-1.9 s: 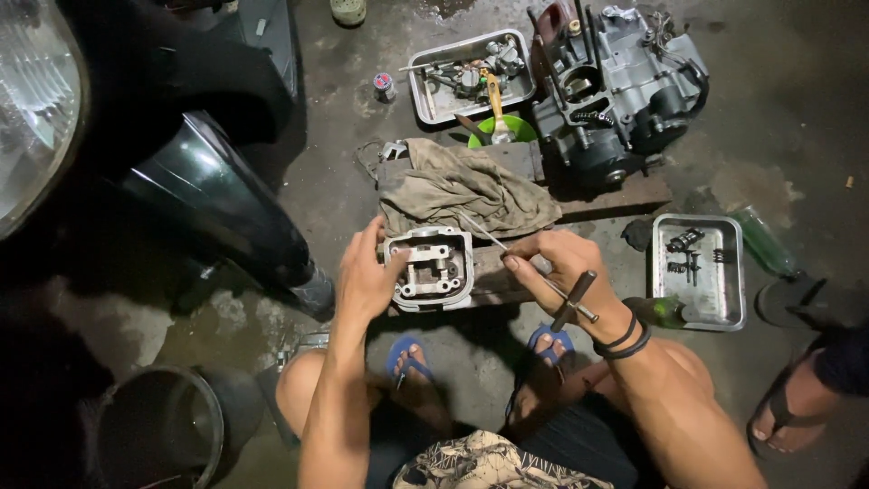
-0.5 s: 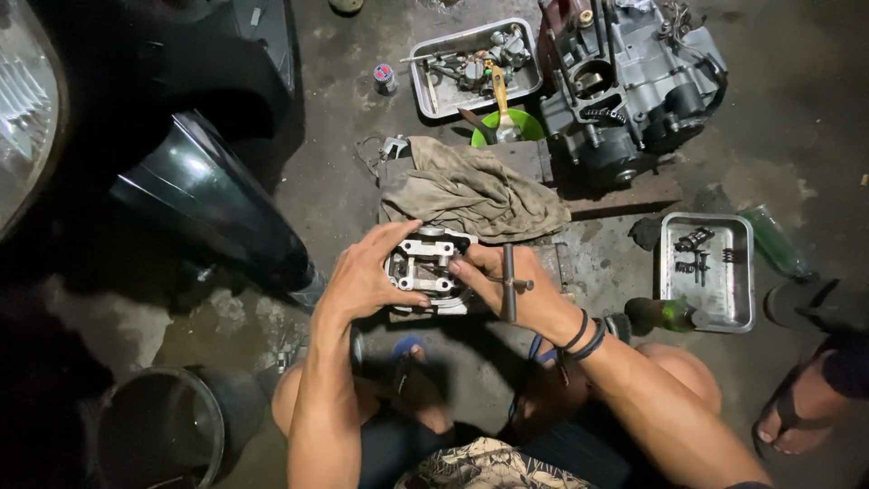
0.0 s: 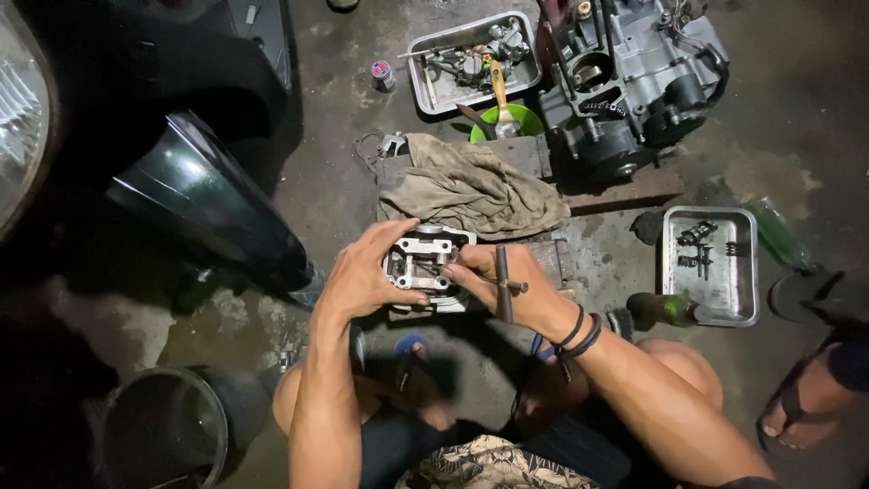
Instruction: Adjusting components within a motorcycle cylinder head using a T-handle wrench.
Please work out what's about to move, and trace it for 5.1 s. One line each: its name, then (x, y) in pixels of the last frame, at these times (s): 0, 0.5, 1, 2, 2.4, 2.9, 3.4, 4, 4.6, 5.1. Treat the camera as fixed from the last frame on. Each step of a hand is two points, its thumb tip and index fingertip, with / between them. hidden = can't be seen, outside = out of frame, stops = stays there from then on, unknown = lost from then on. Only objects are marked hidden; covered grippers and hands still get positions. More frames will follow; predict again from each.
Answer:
finned aluminium cylinder head: (429, 268) (431, 266) (428, 265) (438, 268) (442, 266) (450, 231) (449, 216) (431, 194) (442, 192) (444, 193)
T-handle wrench: (483, 281) (485, 281) (477, 282) (545, 227) (561, 222) (585, 218) (580, 214) (595, 226) (643, 298) (586, 216)
left hand: (427, 306)/(418, 220) (429, 306)/(418, 221) (426, 306)/(417, 219) (437, 307)/(417, 211) (444, 306)/(426, 215) (450, 229)/(415, 199) (437, 191)/(410, 192) (401, 153)/(404, 158) (411, 155)/(416, 160) (415, 155)/(418, 155)
right hand: (450, 268)/(475, 285) (452, 269)/(472, 284) (446, 273)/(476, 286) (525, 219)/(530, 209) (542, 210)/(536, 210) (583, 201)/(564, 212) (580, 199)/(564, 203) (579, 212)/(575, 206) (616, 303)/(635, 279) (564, 210)/(567, 193)

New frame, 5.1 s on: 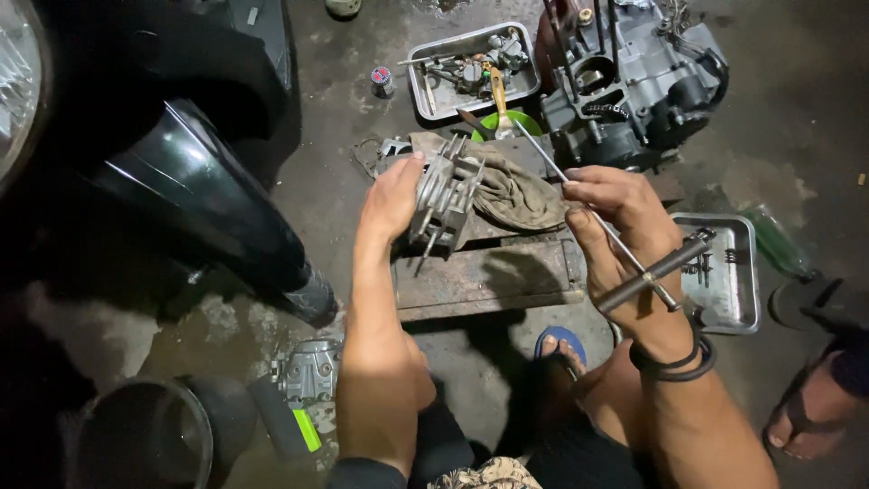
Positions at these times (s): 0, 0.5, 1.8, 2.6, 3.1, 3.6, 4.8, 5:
finned aluminium cylinder head: (444, 198) (455, 194) (451, 194) (455, 197) stops
T-handle wrench: (592, 215) (564, 201) (539, 196) (538, 196) (538, 195) (548, 182) (555, 175) (553, 175)
left hand: (416, 159)/(418, 161) (430, 141)/(426, 157) (431, 145)/(435, 164) (433, 149)/(437, 161) (432, 151)/(436, 164) (436, 158)/(437, 170) (440, 156)/(436, 160) (439, 155)/(438, 159)
right hand: (571, 208)/(573, 192) (542, 196)/(540, 174) (521, 187)/(507, 173) (516, 187)/(510, 181) (514, 186)/(509, 178) (516, 175)/(517, 171) (521, 167)/(518, 168) (516, 168)/(515, 168)

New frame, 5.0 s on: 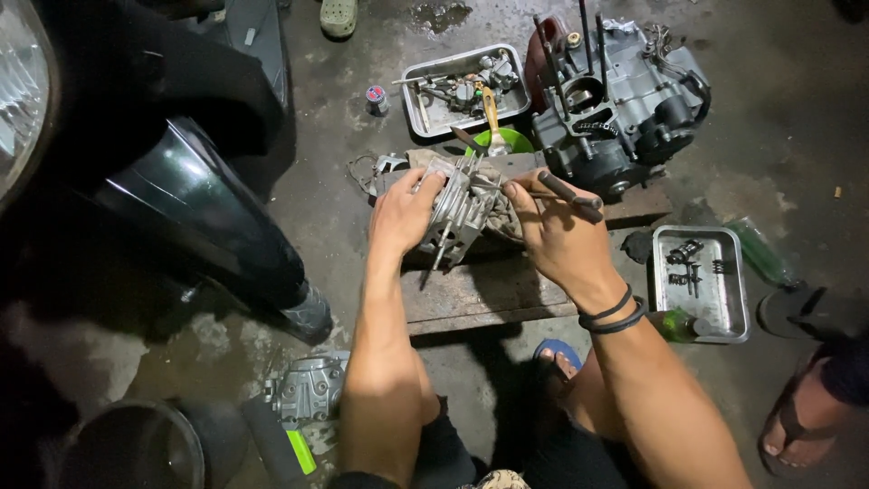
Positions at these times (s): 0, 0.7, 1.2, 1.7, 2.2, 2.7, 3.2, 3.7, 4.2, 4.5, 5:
T-handle wrench: (546, 194) (547, 194) (542, 191) (545, 192) (541, 189) (541, 191) (528, 205) (530, 202) (555, 197) (589, 184) (542, 203)
right hand: (511, 187)/(510, 187) (511, 182)/(511, 188) (509, 183)/(510, 189) (513, 177)/(510, 185) (512, 180)/(518, 184) (512, 183)/(515, 188) (498, 193)/(499, 194) (501, 191)/(500, 187) (519, 179)/(516, 174) (562, 164)/(544, 169) (515, 193)/(511, 202)

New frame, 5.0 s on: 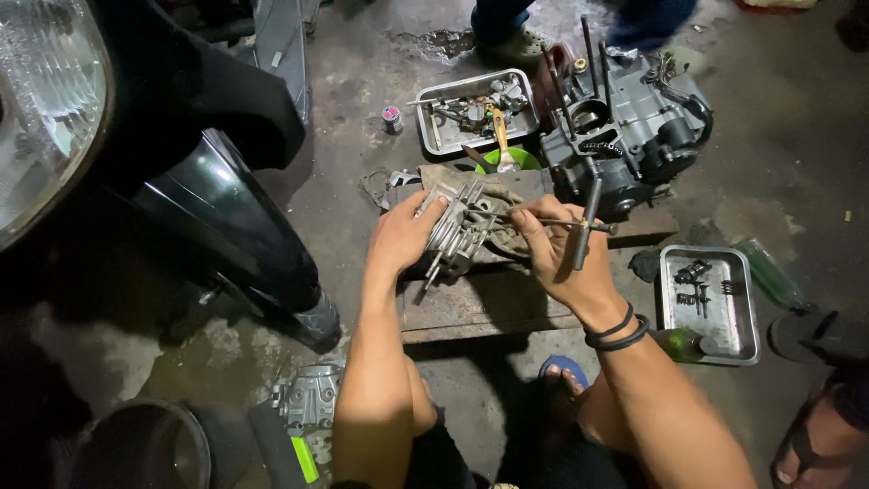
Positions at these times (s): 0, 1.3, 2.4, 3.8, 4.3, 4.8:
T-handle wrench: (546, 221) (531, 233) (530, 236) (528, 237) (526, 239) (532, 234)
right hand: (520, 211)/(516, 220) (502, 219)/(500, 221) (505, 219)/(501, 223) (502, 218)/(495, 221) (499, 220)/(494, 223) (508, 222)/(504, 222)

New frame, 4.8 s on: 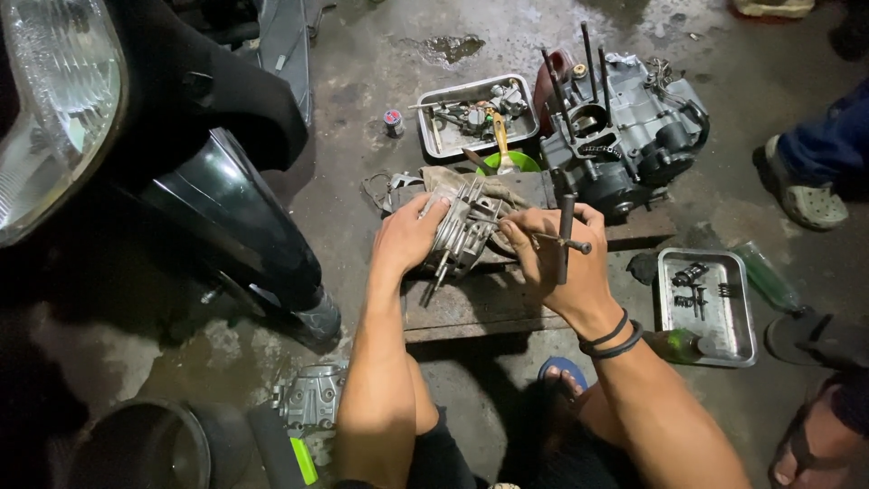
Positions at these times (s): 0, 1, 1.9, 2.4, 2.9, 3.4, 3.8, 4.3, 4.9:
T-handle wrench: (535, 235) (551, 226) (540, 254) (535, 263) (532, 273) (526, 280) stops
left hand: (441, 201)/(439, 199) (443, 202)/(440, 200) (421, 180)/(424, 194) stops
right hand: (511, 223)/(507, 223) (526, 216)/(526, 221) (519, 242)/(510, 238) (515, 253)/(505, 251) (503, 258)/(500, 261) (496, 259)/(495, 264) stops

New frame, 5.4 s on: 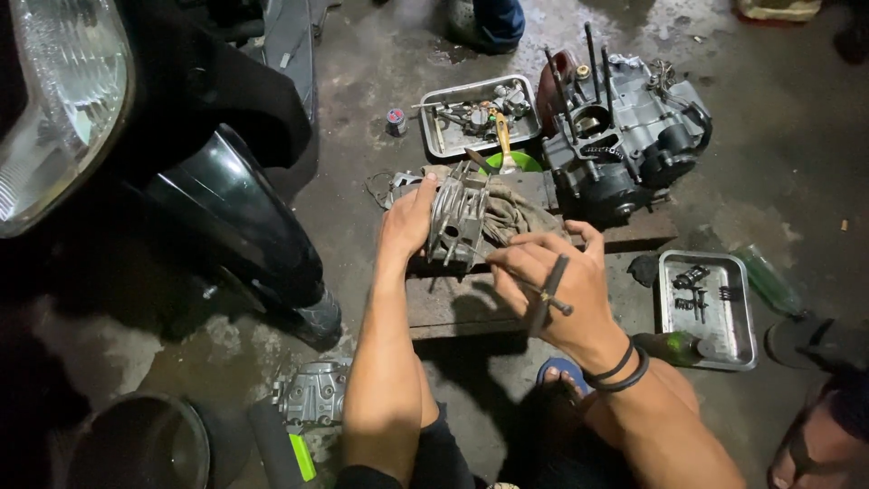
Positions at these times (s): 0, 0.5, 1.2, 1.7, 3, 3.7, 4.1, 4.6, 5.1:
finned aluminium cylinder head: (456, 221) (453, 223) (460, 229) (453, 217) (441, 199) (465, 199) (452, 262) (446, 268) (470, 276)
T-handle wrench: (519, 278) (556, 271) (572, 252) (578, 228) (528, 273) (556, 220) (580, 230) (550, 278) (534, 269)
left hand: (429, 177)/(434, 203) (429, 178)/(432, 212) (441, 187)/(445, 188) (431, 164)/(436, 178) (406, 157)/(405, 171) (440, 171)/(432, 169) (438, 216)/(428, 227) (425, 221)/(409, 259) (460, 247)/(449, 227)
right hand: (494, 262)/(491, 262) (521, 251)/(519, 249) (536, 250)/(534, 222) (559, 231)/(563, 204) (528, 280)/(511, 259) (557, 228)/(551, 203) (581, 231)/(574, 203) (554, 251)/(535, 221) (584, 242)/(563, 214)

